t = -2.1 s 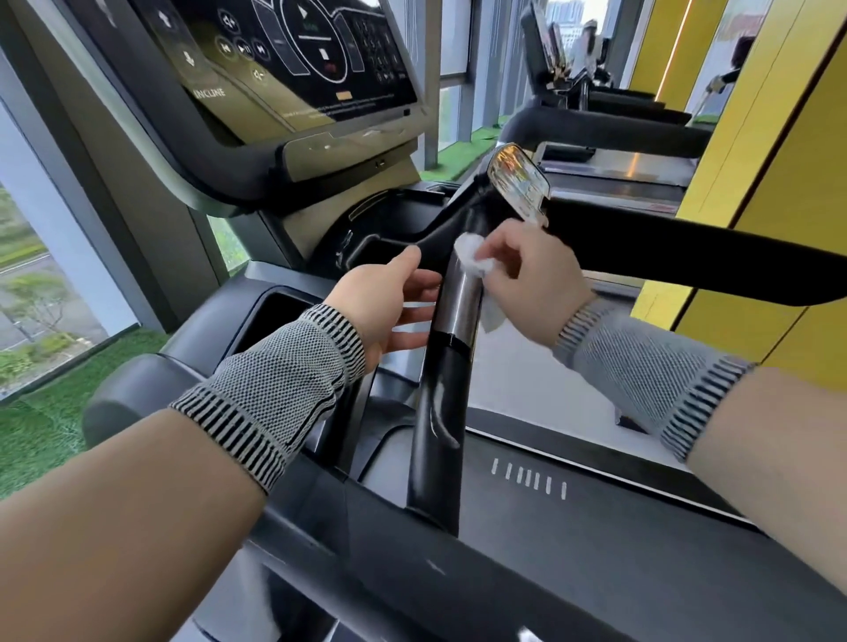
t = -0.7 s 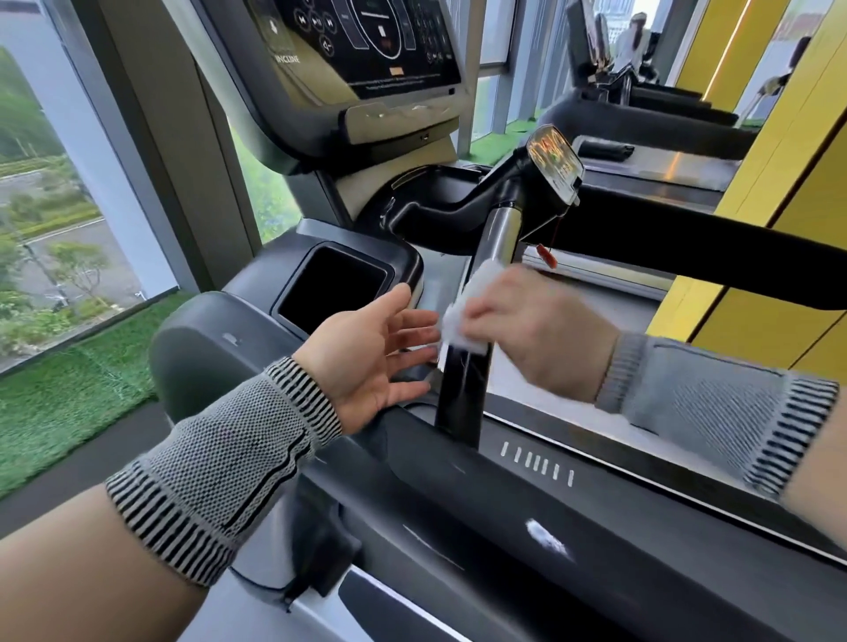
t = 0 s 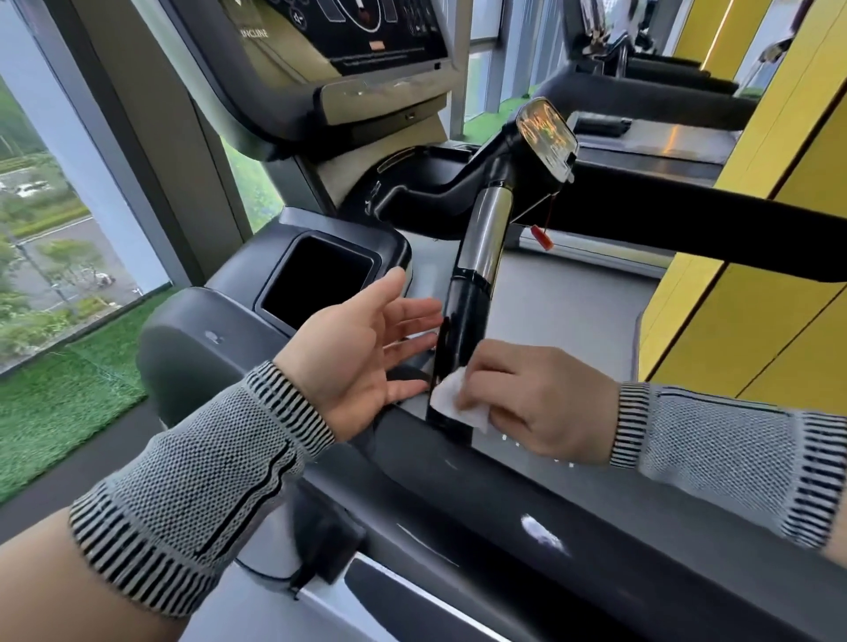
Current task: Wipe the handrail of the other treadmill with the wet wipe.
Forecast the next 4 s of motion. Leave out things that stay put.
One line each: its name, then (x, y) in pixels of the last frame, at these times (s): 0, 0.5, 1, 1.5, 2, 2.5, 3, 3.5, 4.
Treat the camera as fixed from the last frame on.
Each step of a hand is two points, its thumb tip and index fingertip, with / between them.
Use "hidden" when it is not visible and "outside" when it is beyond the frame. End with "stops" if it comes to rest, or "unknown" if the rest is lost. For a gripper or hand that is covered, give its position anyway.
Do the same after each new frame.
white wet wipe: (457, 398) (472, 357) (444, 400) (433, 325) (441, 313) (483, 412) (500, 312) (510, 249) (493, 158)
left hand: (402, 275)/(449, 314) (406, 281)/(449, 319) (395, 275)/(437, 310) (375, 264)/(420, 299) (387, 261)/(438, 298) (402, 263)/(449, 301) (415, 238)/(464, 280) (426, 190)/(472, 235) (413, 192)/(459, 231)
right hand: (483, 402)/(460, 402) (485, 361)/(476, 359) (464, 407)/(453, 412) (442, 325)/(448, 345) (457, 315)/(459, 327) (484, 398)/(484, 399) (498, 306)/(506, 292) (497, 247)/(502, 235) (517, 135)/(504, 141)

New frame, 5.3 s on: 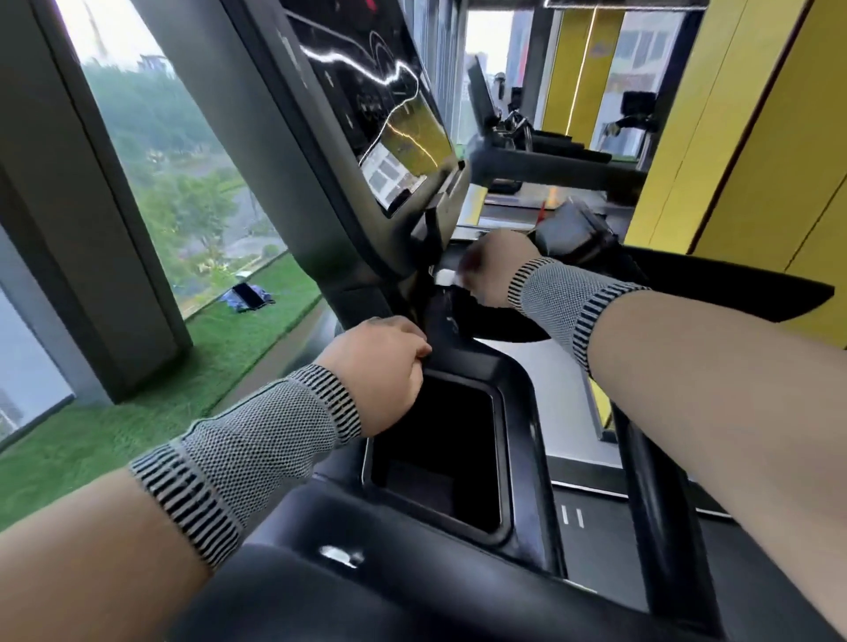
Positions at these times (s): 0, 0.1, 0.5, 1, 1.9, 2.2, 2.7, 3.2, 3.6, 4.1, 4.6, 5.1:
white wet wipe: (447, 278) (432, 290) (441, 308) (428, 278) (445, 335) (448, 343) (440, 341) (430, 282) (462, 289) (473, 232) (430, 318) (444, 370)
left hand: (421, 352)/(433, 344) (421, 356)/(435, 340) (421, 370)/(435, 337) (420, 367)/(439, 332) (414, 369)/(436, 337) (415, 370)/(435, 338) (423, 397)/(431, 359) (419, 389)/(438, 353) (418, 391)/(436, 350) (411, 388)/(435, 351) (412, 388)/(436, 349) (404, 400)/(434, 355)
right hand: (458, 260)/(463, 260) (445, 279)/(440, 288) (453, 295)/(440, 303) (433, 270)/(435, 280) (446, 333)/(437, 342) (454, 336)/(444, 349) (448, 337)/(425, 345) (439, 275)/(441, 281) (467, 262)/(453, 269) (486, 220)/(483, 215) (432, 311)/(418, 314) (444, 360)/(437, 360)

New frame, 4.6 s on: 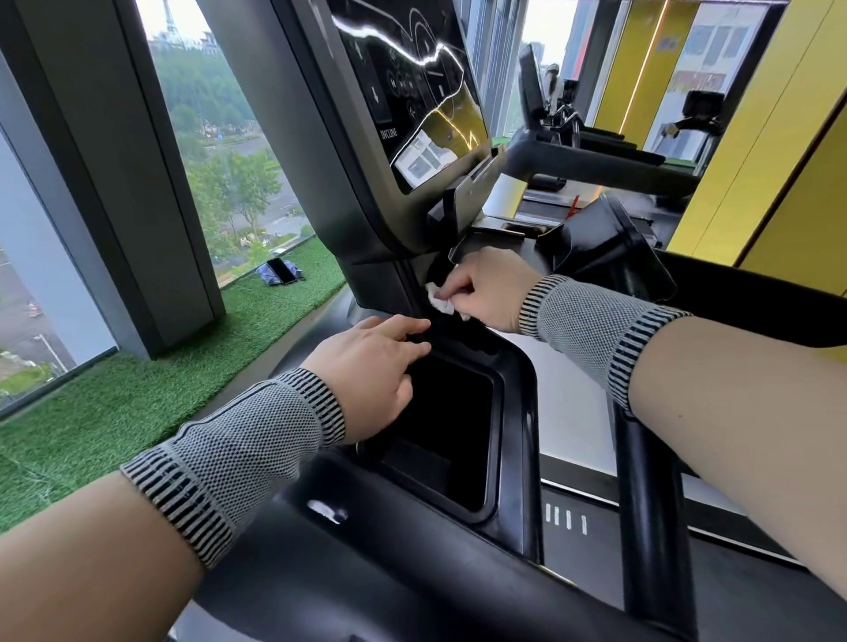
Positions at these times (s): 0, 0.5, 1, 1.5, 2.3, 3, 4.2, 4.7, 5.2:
white wet wipe: (443, 300) (450, 351) (474, 362) (351, 329) (351, 335) (322, 334) (367, 450) (351, 357) (350, 377)
left hand: (416, 365)/(444, 330) (407, 375)/(442, 336) (403, 377)/(424, 336) (331, 351)/(334, 305) (363, 354)/(360, 324) (356, 360)/(351, 316) (378, 425)/(344, 454) (376, 381)/(376, 346) (306, 379)/(327, 329)
right hand: (445, 293)/(432, 295) (451, 341)/(444, 341) (476, 357)/(467, 358) (362, 328)/(365, 331) (426, 311)/(412, 321) (403, 330)/(389, 334) (421, 332)/(402, 343) (436, 332)/(412, 344) (356, 381)/(347, 364)

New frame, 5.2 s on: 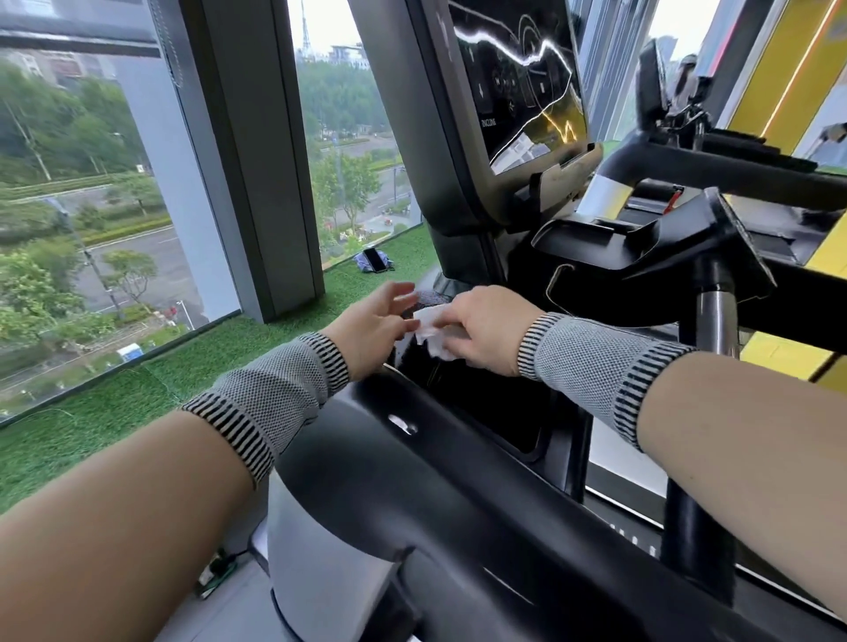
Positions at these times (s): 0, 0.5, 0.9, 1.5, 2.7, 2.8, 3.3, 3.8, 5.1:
white wet wipe: (430, 331) (416, 368) (459, 404) (519, 432) (580, 363) (582, 363) (567, 323) (574, 325) (546, 393)
left hand: (395, 326)/(416, 290) (373, 352)/(411, 321) (403, 363)/(445, 340) (469, 391)/(512, 357) (525, 371)/(559, 322) (527, 372)/(564, 323) (524, 370)/(559, 321) (526, 366)/(559, 316) (455, 368)/(485, 342)
right hand: (435, 334)/(428, 321) (414, 376)/(403, 376) (451, 401)/(449, 414) (537, 459)/(519, 463) (587, 365)/(591, 383) (592, 367)/(592, 380) (580, 321)/(565, 327) (593, 326)/(579, 325) (561, 376)/(549, 383)

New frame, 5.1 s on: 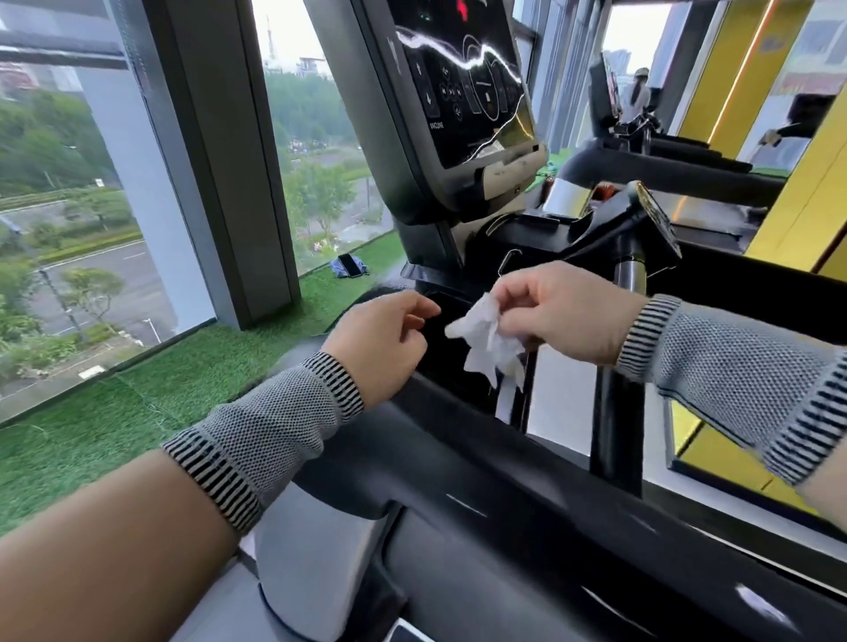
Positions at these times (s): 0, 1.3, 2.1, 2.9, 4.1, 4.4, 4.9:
white wet wipe: (487, 340) (248, 330) (305, 340) (321, 330) (308, 331) (333, 331) (342, 336)
left hand: (415, 329)/(440, 307) (248, 318)/(236, 330) (326, 352)/(306, 331) (316, 335)/(319, 323) (300, 341)/(308, 331) (321, 340)/(328, 326) (351, 350)/(341, 325)
right hand: (499, 326)/(488, 330) (374, 301)/(375, 312) (372, 330)/(370, 344) (385, 337)/(364, 347) (380, 332)/(357, 343) (392, 329)/(363, 348) (418, 325)/(400, 351)

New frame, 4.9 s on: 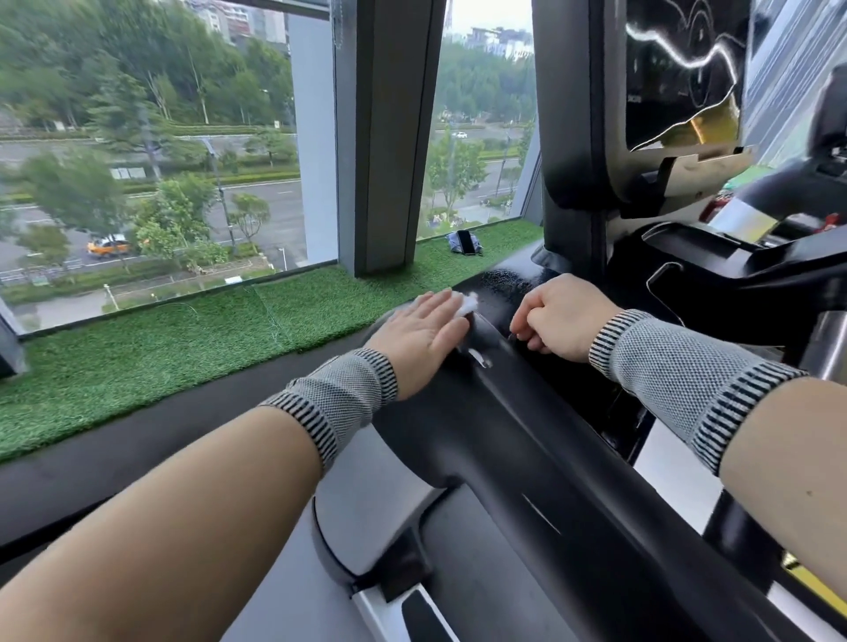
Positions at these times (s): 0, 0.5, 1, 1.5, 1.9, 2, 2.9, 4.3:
white wet wipe: (461, 304) (471, 319) (474, 337) (507, 357) (476, 337) (467, 325) (460, 308) (406, 345)
left hand: (466, 321)/(461, 294) (499, 357)/(478, 309) (516, 390)/(487, 329) (557, 425)/(519, 343) (508, 382)/(488, 327) (485, 358)/(470, 313) (454, 312)/(449, 294) (447, 363)/(409, 326)
right hand: (541, 316)/(516, 337) (559, 334)/(535, 358) (560, 341)/(538, 369) (565, 343)/(544, 364) (518, 380)/(499, 335) (519, 379)/(503, 329) (468, 321)/(462, 281) (453, 320)/(445, 305)

